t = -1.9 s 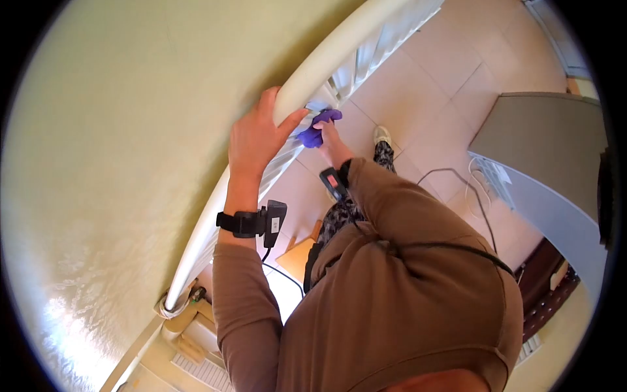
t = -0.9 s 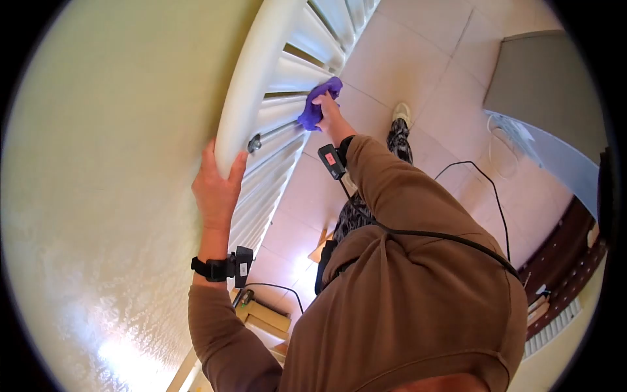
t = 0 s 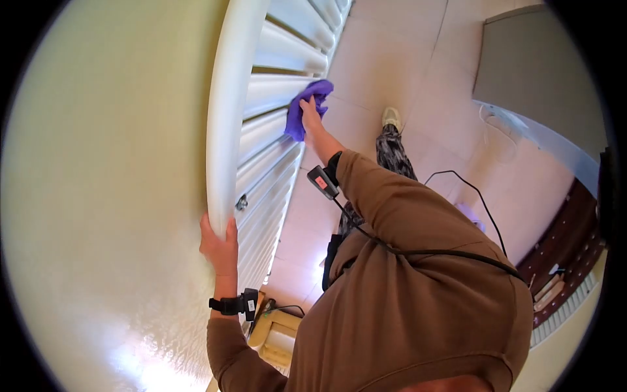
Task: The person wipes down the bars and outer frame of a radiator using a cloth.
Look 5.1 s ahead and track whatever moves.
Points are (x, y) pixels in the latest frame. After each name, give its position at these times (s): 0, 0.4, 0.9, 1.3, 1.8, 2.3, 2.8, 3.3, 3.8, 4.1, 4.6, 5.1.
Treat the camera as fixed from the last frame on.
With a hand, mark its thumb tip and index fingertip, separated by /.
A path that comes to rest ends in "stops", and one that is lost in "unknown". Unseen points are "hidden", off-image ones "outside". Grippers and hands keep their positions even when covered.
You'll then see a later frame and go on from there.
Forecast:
purple cloth: (305, 109) (298, 61) (312, 23) (321, 29) outside (347, 6) outside outside (335, 43) (336, 81) (316, 60) (306, 42)
left hand: (230, 218)/(206, 210) (231, 222)/(207, 213) (230, 221)/(209, 212) (232, 226)/(209, 217) (234, 231)/(213, 221) (237, 234)/(213, 222) (232, 230)/(210, 219) (234, 221)/(208, 216) (235, 226)/(209, 222) (234, 224)/(208, 221) stops
right hand: (300, 101)/(305, 94) (283, 54)/(293, 50) (297, 29)/(311, 16) (324, 11)/(328, 12) outside outside outside (306, 5)/outside (332, 34)/(343, 40) (326, 77)/(328, 67) (312, 52)/(322, 43) (295, 51)/(313, 26)

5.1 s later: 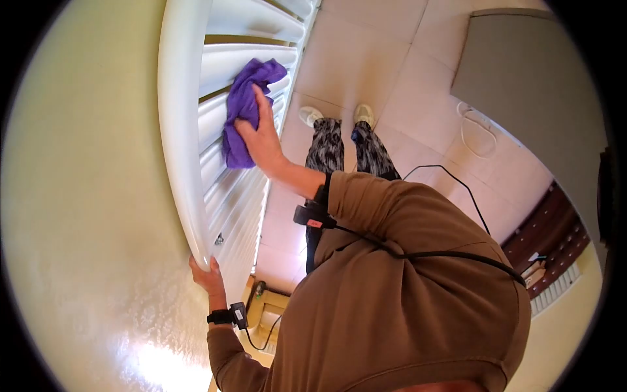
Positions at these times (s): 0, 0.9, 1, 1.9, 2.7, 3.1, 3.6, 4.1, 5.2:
purple cloth: (248, 110) (231, 126) (232, 122) (322, 116) (299, 91) (307, 103) (308, 89) (302, 91) (303, 93)
right hand: (237, 124)/(254, 87) (219, 182)/(230, 136) (230, 170)/(237, 127) (318, 113)/(317, 106) (300, 80)/(298, 84) (301, 95)/(301, 80) (299, 86)/(291, 72) (303, 77)/(302, 72) (300, 83)/(301, 76)

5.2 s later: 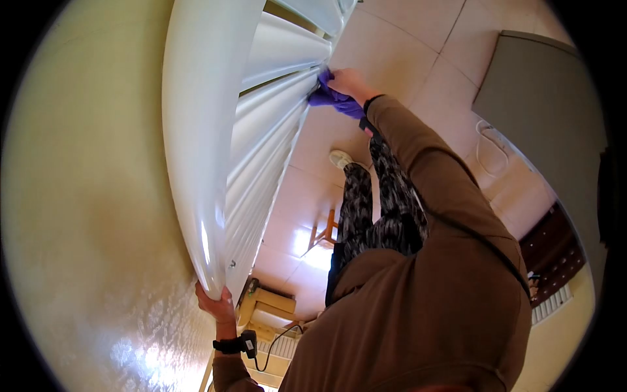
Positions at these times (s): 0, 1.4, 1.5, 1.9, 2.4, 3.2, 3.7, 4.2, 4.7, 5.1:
purple cloth: (332, 95) (309, 139) (294, 192) (318, 130) (297, 231) (325, 184) (247, 275) (282, 164) (229, 262) (238, 241)
left hand: (226, 286)/(199, 278) (221, 283)/(195, 276) (222, 283)/(195, 277) (221, 282)/(196, 277) (221, 281)/(196, 278) (222, 283)/(199, 278) (226, 291)/(203, 286) (225, 286)/(200, 284) (214, 297)/(191, 299) (213, 298)/(190, 302)
right hand: (331, 84)/(331, 75) (297, 150)/(302, 138) (297, 196)/(297, 192) (312, 140)/(323, 125) (288, 214)/(287, 212) (326, 182)/(324, 180) (239, 291)/(236, 261) (289, 140)/(288, 137) (210, 268)/(206, 213) (228, 234)/(226, 218)

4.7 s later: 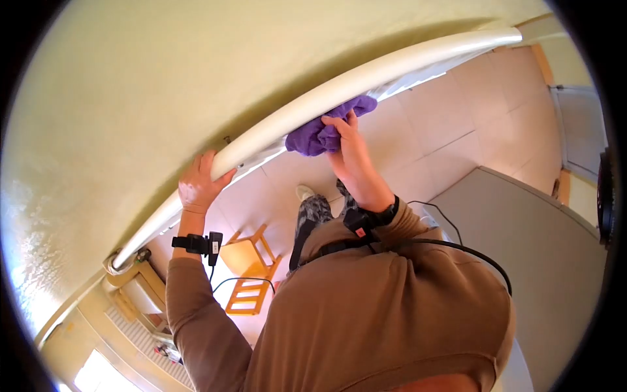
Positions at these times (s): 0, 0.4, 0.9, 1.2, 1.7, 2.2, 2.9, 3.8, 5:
purple cloth: (323, 129) (325, 128) (305, 139) (361, 115) (390, 81) (511, 40) (245, 185) (152, 248) (126, 263)
left hand: (232, 168)/(213, 153) (229, 169)/(209, 155) (224, 173)/(206, 160) (224, 176)/(205, 163) (224, 175)/(202, 167) (222, 175)/(201, 165) (216, 217)/(187, 214) (266, 286)/(267, 282) (226, 297)/(227, 294)
right hand: (325, 119)/(335, 101) (336, 117)/(334, 112) (299, 135)/(321, 116) (331, 122)/(358, 100) (383, 110)/(383, 91) (516, 37)/(512, 21) (267, 191)/(227, 184) (156, 250)/(140, 253) (125, 269)/(117, 266)

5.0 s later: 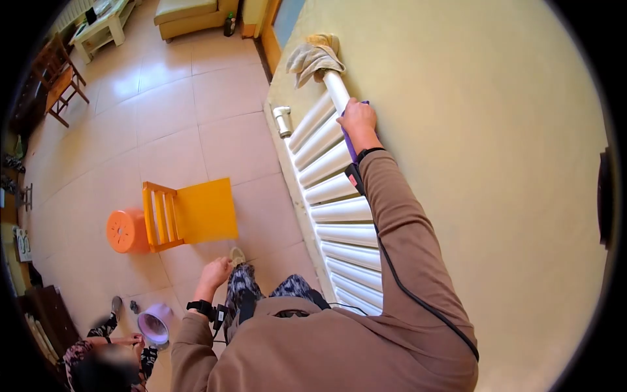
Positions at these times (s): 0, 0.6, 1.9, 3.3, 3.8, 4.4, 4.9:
purple cloth: (351, 134) (346, 101) (293, 147) (299, 174) (325, 155) (311, 150) (302, 148)
left hand: (230, 265)/(229, 261) (248, 243)/(248, 238) (231, 253)/(222, 234) (208, 300)/(206, 296) (196, 277)/(194, 272) (206, 303)/(204, 299) (200, 296)/(198, 292)
right hand: (341, 119)/(353, 109) (335, 79)/(349, 75) (292, 152)/(296, 133) (303, 184)/(305, 180) (335, 166)/(337, 161) (317, 154)/(320, 153) (307, 157)/(308, 153)

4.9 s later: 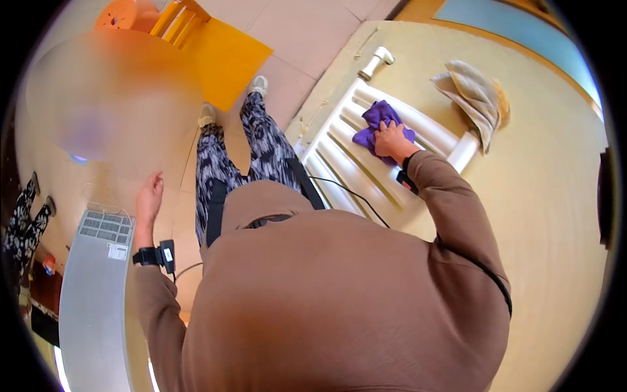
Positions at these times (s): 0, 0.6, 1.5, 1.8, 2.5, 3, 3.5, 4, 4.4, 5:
purple cloth: (381, 128) (352, 115) (354, 174) (338, 156) (344, 198) (327, 169) (349, 231) (329, 175) (312, 160) (335, 199)
left hand: (160, 181)/(159, 172) (199, 206)/(194, 202) (179, 219)/(179, 212) (203, 254)/(202, 248) (181, 247)/(181, 240) (183, 249)/(182, 243) (166, 231)/(165, 224) (180, 246)/(180, 240) (182, 256)/(181, 250) (170, 237)/(167, 229)
right hand: (378, 142)/(379, 135) (344, 141)/(349, 126) (351, 192)/(350, 184) (334, 171)/(337, 163) (341, 218)/(343, 202) (321, 182)/(324, 177) (342, 249)/(348, 235) (324, 190)/(325, 174) (304, 175)/(306, 163) (326, 215)/(329, 203)

